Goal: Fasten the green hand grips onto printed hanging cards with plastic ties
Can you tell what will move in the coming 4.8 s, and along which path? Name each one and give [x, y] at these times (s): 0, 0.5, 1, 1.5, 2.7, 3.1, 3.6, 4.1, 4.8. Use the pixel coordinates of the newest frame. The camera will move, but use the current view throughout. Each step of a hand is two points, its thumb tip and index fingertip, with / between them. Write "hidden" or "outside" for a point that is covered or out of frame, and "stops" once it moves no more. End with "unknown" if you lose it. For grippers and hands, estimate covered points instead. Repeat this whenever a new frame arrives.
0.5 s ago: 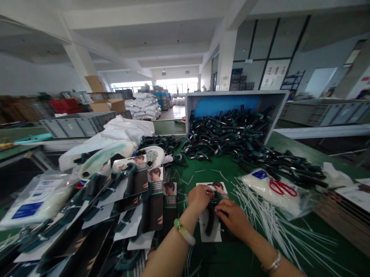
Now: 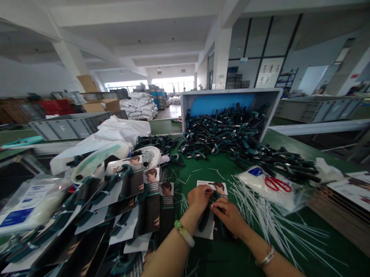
green hand grip: [213, 202] [214, 201] [214, 202] [213, 201] [215, 197] [211, 198] [215, 201] [209, 198] [206, 202]
printed hanging card: [213, 211] [215, 212] [215, 214] [214, 213] [212, 205] [210, 208] [214, 211] [209, 207] [206, 207]
left hand: [213, 192]/[212, 190] [212, 198]/[216, 198] [211, 201]/[216, 199] [214, 205]/[218, 200] [213, 198]/[217, 200] [210, 208]/[209, 196] [215, 207]/[213, 201] [207, 198]/[206, 193] [192, 214]/[191, 212]
right hand: [212, 207]/[210, 211] [215, 202]/[214, 207] [214, 203]/[214, 209] [214, 204]/[217, 210] [211, 200]/[209, 198] [215, 207]/[211, 208] [218, 217]/[216, 221] outside [217, 222]/[218, 226]

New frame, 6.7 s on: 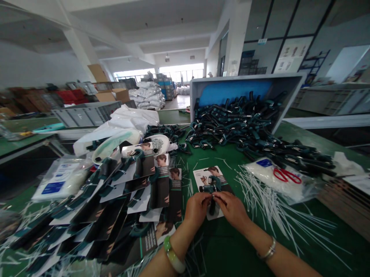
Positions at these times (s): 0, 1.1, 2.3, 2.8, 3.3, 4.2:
green hand grip: [213, 187] [214, 187] [222, 191] [219, 189] [216, 185] [220, 184]
printed hanging card: [213, 192] [213, 192] [223, 195] [219, 195] [218, 192] [219, 191]
red-handled scissors: [285, 175] [285, 175] [285, 175] [285, 175] [281, 174] [235, 194]
left hand: [207, 198]/[213, 196] [211, 200]/[216, 200] [211, 199]/[206, 197] [207, 196]/[202, 195] [209, 196]/[206, 192] [213, 190]/[212, 193]
right hand: [216, 198]/[212, 195] [217, 200]/[214, 197] [217, 211]/[213, 214] [241, 192]/[239, 192] [276, 175]/[279, 174] [244, 199]/[232, 194]

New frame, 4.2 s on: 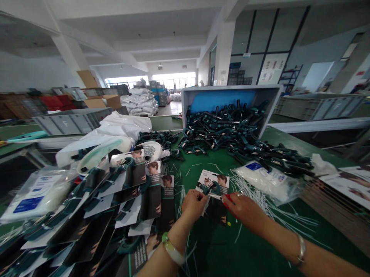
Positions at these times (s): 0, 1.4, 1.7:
red-handled scissors: [226, 199] [224, 208] [221, 204]
right hand: [235, 203]/[224, 199] [224, 218]/[220, 209] [221, 216]/[215, 205]

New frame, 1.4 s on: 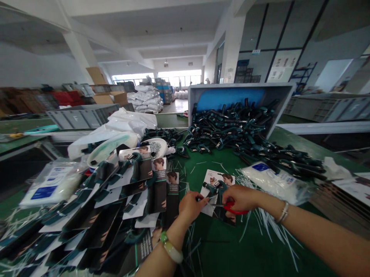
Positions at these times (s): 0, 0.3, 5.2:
green hand grip: [216, 191] [216, 190] [129, 161]
printed hanging card: [218, 196] [218, 197] [126, 167]
left hand: [207, 199]/[203, 200] [208, 199]/[204, 200] [287, 220]/[257, 186]
right hand: [230, 217]/[225, 208] [226, 214]/[220, 204] [320, 214]/[303, 207]

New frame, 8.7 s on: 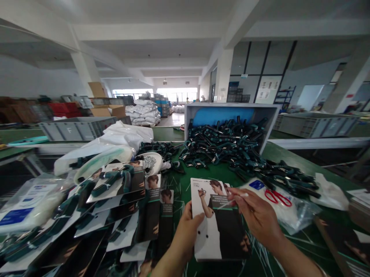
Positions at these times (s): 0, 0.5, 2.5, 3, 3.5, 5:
printed hanging card: [217, 218] [221, 220] [206, 213] [194, 201] [216, 199] [218, 208]
white plastic tie: [238, 194] [244, 227] [186, 202] [200, 197] hidden hidden
left hand: [206, 213]/[200, 199] [208, 212]/[200, 199] [198, 214]/[204, 212] [194, 205]/[196, 198] [200, 200]/[202, 189] [211, 202]/[207, 192]
right hand: [235, 199]/[225, 191] [236, 216]/[224, 209] [213, 204]/[207, 206] [207, 202]/[204, 208] [217, 188]/[209, 186] [243, 193]/[239, 194]

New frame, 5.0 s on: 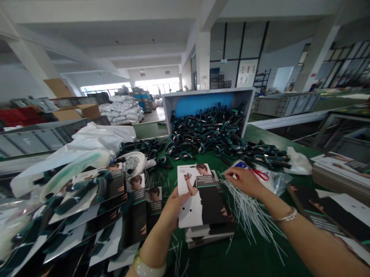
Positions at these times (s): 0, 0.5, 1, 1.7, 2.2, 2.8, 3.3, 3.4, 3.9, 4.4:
printed hanging card: [202, 195] [203, 197] [205, 202] [206, 199] [196, 187] [197, 190] [197, 188] [198, 189] [197, 199] [197, 197]
white plastic tie: hidden hidden [239, 185] [214, 199] [209, 209] [209, 208] [202, 208] [200, 208] [207, 210] [213, 205]
left hand: [194, 192]/[192, 182] [193, 199]/[190, 186] [190, 210]/[183, 197] [194, 212]/[190, 201] [190, 204]/[185, 193] [193, 208]/[187, 193] [196, 210]/[187, 194] [197, 212]/[189, 193] [203, 210]/[200, 203] [195, 212]/[194, 208]
right hand: [225, 176]/[223, 178] [241, 196]/[236, 201] [248, 189]/[242, 192] [217, 189]/[217, 191] [212, 213]/[216, 224] [219, 210]/[222, 220] [212, 211]/[217, 222] [209, 211]/[214, 218] [213, 212]/[219, 218] [219, 203]/[221, 209]

